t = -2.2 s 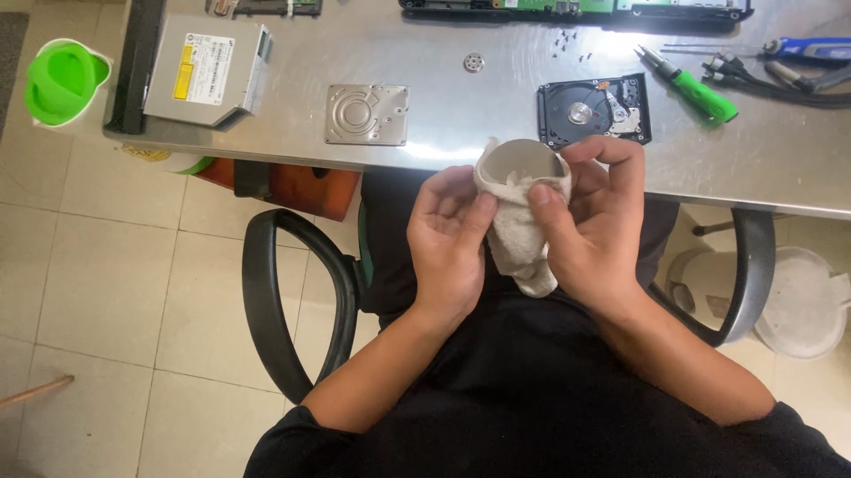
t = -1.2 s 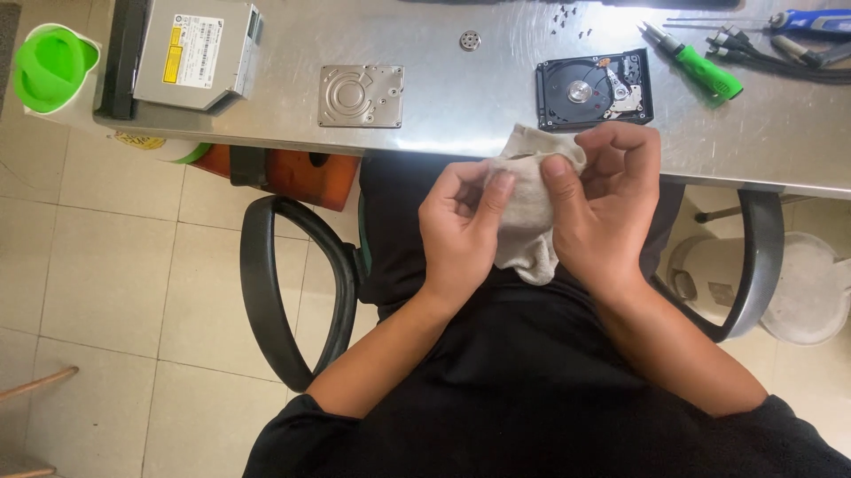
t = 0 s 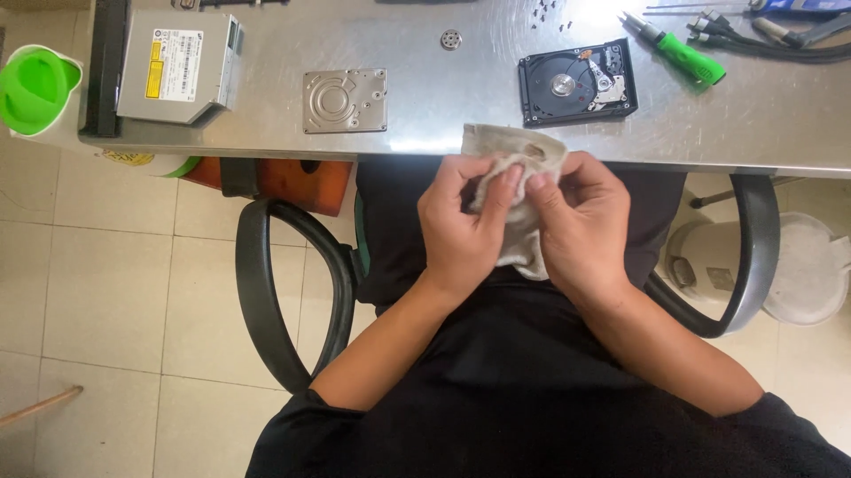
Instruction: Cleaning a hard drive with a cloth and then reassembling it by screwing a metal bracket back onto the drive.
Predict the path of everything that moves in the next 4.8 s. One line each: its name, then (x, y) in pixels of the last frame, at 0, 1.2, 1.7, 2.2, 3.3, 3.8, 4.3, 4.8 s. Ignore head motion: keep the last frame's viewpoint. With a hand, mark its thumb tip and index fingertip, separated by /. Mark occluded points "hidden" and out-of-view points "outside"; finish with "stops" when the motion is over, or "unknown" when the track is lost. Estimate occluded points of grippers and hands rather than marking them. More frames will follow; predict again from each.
off-white cleaning cloth: (519, 193) (528, 203) (518, 200) (525, 200) (529, 188) (528, 208) (551, 185) (528, 195)
shiny hard drive platter: hidden hidden hidden (540, 138) hidden hidden (567, 128) (559, 130)
left hand: (513, 169)/(495, 164) (520, 165)/(502, 165) (494, 157)/(482, 154) (507, 161)/(487, 154) (529, 152)/(505, 136) (533, 167)/(523, 154) (537, 173)/(515, 158) (526, 149)/(505, 136)
right hand: (535, 167)/(543, 179) (556, 167)/(562, 172) (531, 173)/(546, 167) (540, 162)/(550, 171) (540, 180)/(548, 187) (529, 177)/(538, 185) (589, 134)/(584, 146) (535, 179)/(546, 186)

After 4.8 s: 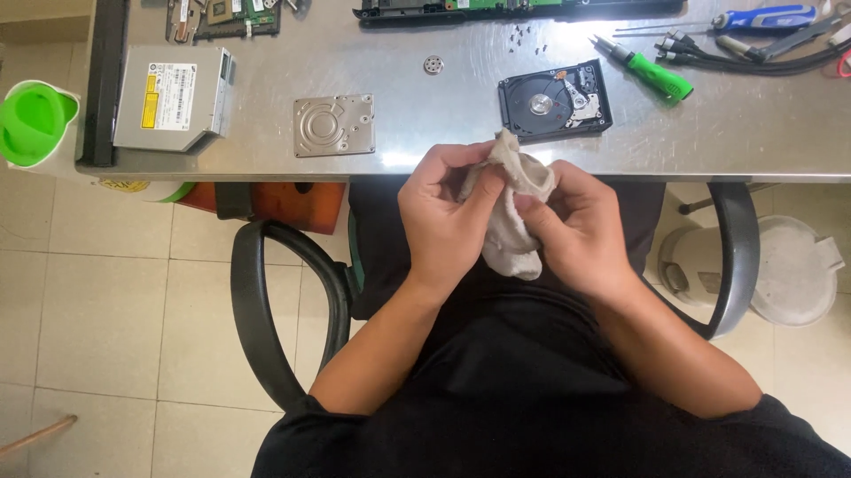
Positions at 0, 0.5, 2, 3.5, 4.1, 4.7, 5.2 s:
off-white cleaning cloth: (513, 207) (520, 208) (529, 193) (548, 130) (497, 159) (531, 162) hidden
shiny hard drive platter: (539, 145) (533, 147) (554, 131) (410, 136) (431, 142) (446, 139) (458, 75)
left hand: (508, 164)/(488, 153) (509, 179)/(491, 158) (519, 177)/(494, 164) (451, 192)/(391, 81) (476, 187)/(427, 93) (494, 207)/(455, 84) (479, 115)/(445, 42)
right hand: (520, 192)/(531, 198) (548, 165)/(559, 170) (575, 148)/(574, 161) (613, 83)/(594, 66) (532, 174)/(527, 164) (567, 144)/(573, 150) unknown

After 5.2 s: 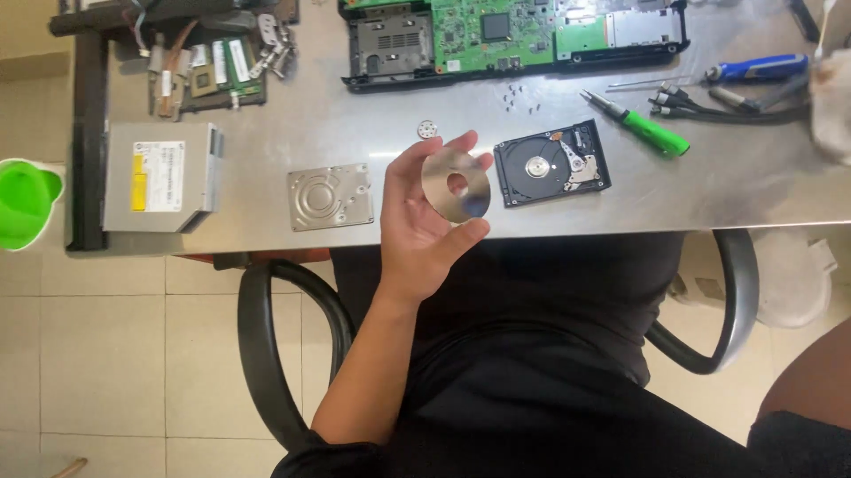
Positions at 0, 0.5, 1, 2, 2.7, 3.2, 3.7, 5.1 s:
shiny hard drive platter: (456, 185) (532, 167) (545, 171) (557, 158) (541, 167) stops
left hand: (481, 225)/(441, 149) (555, 182)/(526, 121) (554, 188)/(514, 115) (578, 188)/(528, 80) (557, 197)/(547, 108) (557, 205)/(551, 112) (510, 165)/(482, 91) (436, 140)/(431, 124)

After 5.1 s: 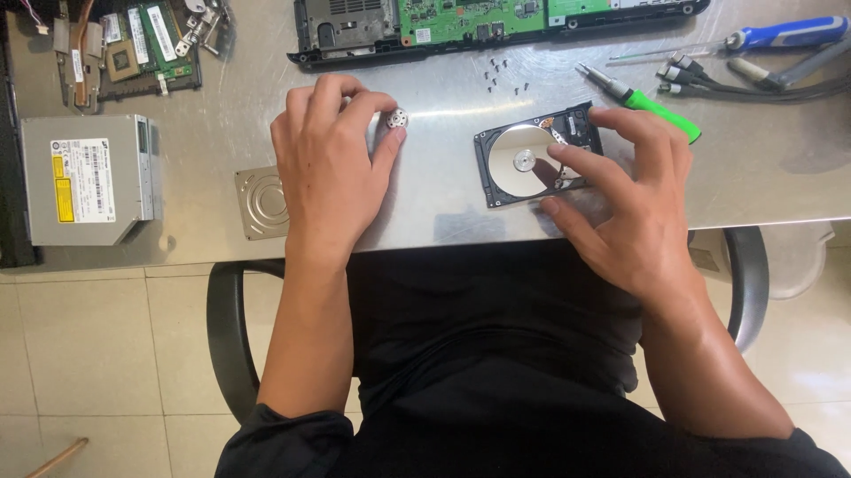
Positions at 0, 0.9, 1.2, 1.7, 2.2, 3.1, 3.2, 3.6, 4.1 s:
small round metal spindle clamp: (396, 119) (405, 128) (406, 131) (419, 142) (541, 199) (517, 156) stops
left hand: (398, 131)/(390, 112) (405, 140)/(394, 122) (402, 140)/(392, 129) (414, 149)/(408, 144) (550, 230)/(533, 189) (502, 173)/(503, 162) (507, 179)/(508, 165) (509, 177)/(513, 159) (495, 103)/(477, 85)
right hand: (542, 195)/(554, 149) (613, 167)/(625, 137) (606, 166)/(614, 143) (641, 161)/(651, 135) (598, 193)/(608, 170) (527, 151)/(523, 143) (527, 150)/(527, 142) (646, 100)/(655, 91) (665, 124)/(680, 110)

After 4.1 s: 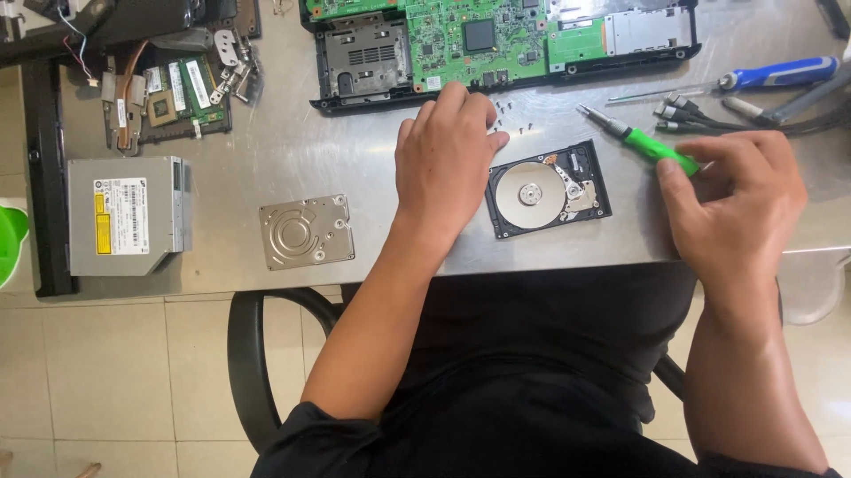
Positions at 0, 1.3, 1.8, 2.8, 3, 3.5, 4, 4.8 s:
green-handled screwdriver: (644, 143) (642, 225) (643, 217) (637, 207) (637, 200) (620, 192) (603, 185) (607, 166)
tiny dark screw: hidden (541, 207) (543, 206) (537, 203) (540, 198) (533, 192) stops
left hand: (504, 142)/(487, 126) (548, 208)/(537, 190) (549, 202)/(542, 184) (553, 211)/(533, 182) (551, 229)/(525, 175) (541, 236)/(522, 209) (538, 230)/(523, 208) (492, 191)/(493, 186)
right hand: (668, 160)/(682, 147) (678, 239)/(698, 217) (674, 230)/(694, 204) (673, 211)/(694, 194) (673, 200)/(697, 186) (637, 188)/(662, 171) (604, 186)/(637, 153) (614, 164)/(643, 124)

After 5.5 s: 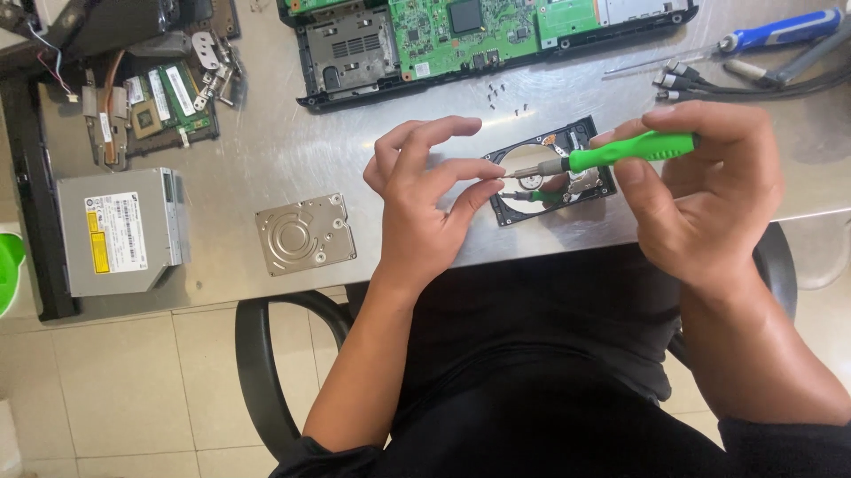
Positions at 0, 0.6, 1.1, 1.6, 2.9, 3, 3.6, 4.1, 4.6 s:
green-handled screwdriver: (602, 157) (594, 152) (583, 157) (604, 155) (549, 142) (554, 141) (566, 155) (564, 151) (553, 153)
tiny dark screw: (501, 178) (485, 174) (483, 174) (505, 170) (532, 175) stops
left hand: (501, 179)/(502, 179) (483, 173)/(484, 168) (480, 172)/(481, 168) (496, 180)/(490, 162) (525, 196)/(523, 187) stops
right hand: (623, 162)/(663, 122) (622, 155)/(659, 123) (613, 161)/(641, 138) (641, 155)/(668, 129) (538, 158)/(544, 111) (546, 150)/(554, 105) (560, 152)/(581, 119) (558, 150)/(576, 116) (547, 153)/(555, 121)

